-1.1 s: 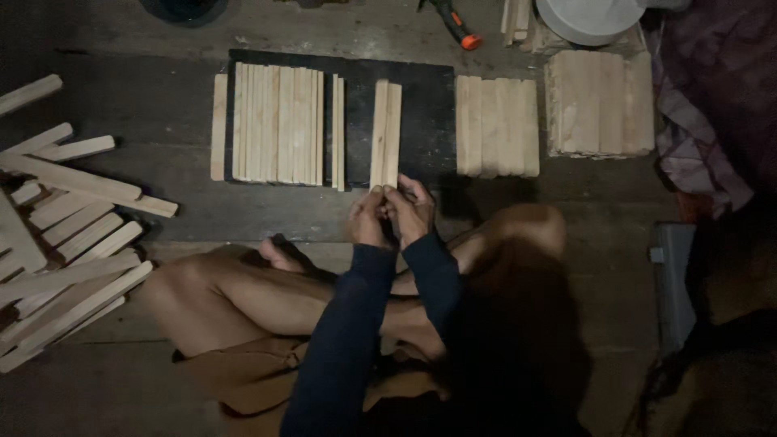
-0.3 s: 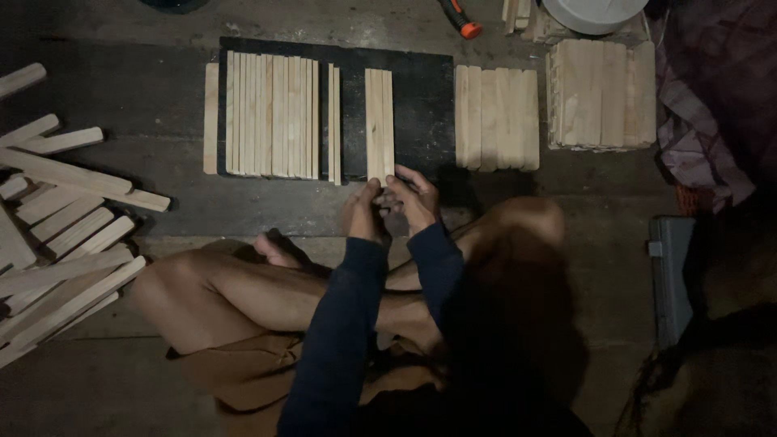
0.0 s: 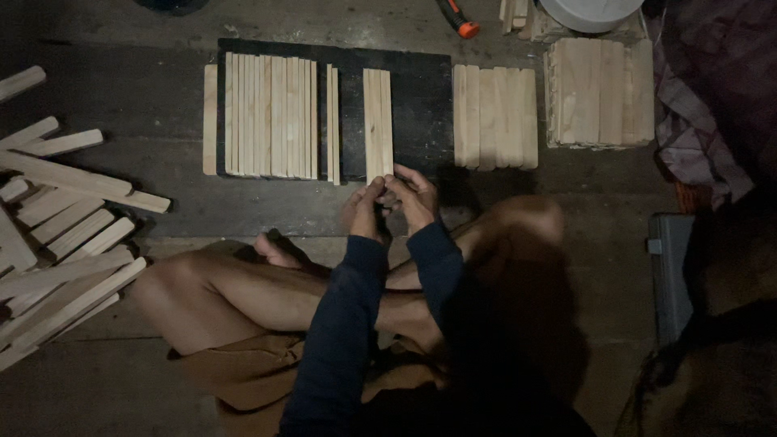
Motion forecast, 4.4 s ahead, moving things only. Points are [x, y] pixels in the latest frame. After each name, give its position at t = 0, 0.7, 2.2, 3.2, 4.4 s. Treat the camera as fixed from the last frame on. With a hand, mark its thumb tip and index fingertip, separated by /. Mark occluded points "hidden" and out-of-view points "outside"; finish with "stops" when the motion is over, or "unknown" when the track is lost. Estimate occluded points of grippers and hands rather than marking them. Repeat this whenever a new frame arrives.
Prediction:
pale wooden slat: [374, 124] [388, 141] [372, 126] stops
left hand: [384, 173]/[380, 186] [388, 207]/[388, 215] [382, 178]/[383, 186] [378, 172]/[373, 190] [378, 176]/[376, 188]
right hand: [385, 177]/[395, 168] [387, 174]/[395, 165] [403, 173]/[406, 170] [379, 178]/[388, 171] [377, 176]/[387, 171]

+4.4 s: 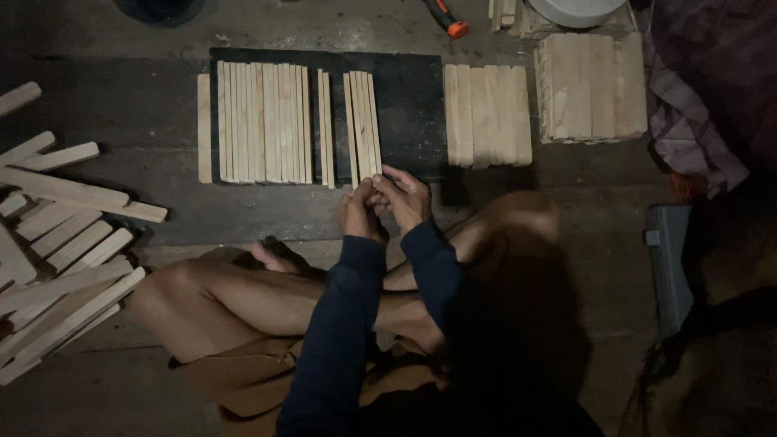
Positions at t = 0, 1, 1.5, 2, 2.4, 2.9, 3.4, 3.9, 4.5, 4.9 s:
pale wooden slat: [361, 126] [378, 136] [391, 130] stops
pair of pale wooden slats: [371, 126] [403, 125] [402, 126] [402, 123] [499, 121] [628, 72] [630, 74] [632, 74] [642, 71] [642, 71]
left hand: [370, 176]/[369, 188] [387, 199]/[371, 191] [379, 202]/[376, 192] [391, 183]/[394, 191] [483, 202]/[462, 191] [505, 212]/[494, 217] [527, 169]/[522, 167] [542, 114]/[536, 116] [564, 133]/[567, 77] [551, 140]/[574, 94]
right hand: [370, 176]/[379, 171] [402, 174]/[410, 166] [404, 173]/[412, 165] [407, 168]/[416, 162] [487, 153]/[501, 139] [624, 85]/[628, 78] [650, 75]/[643, 93] [638, 85]/[636, 86] [646, 102]/[653, 90] [619, 127]/[631, 110]

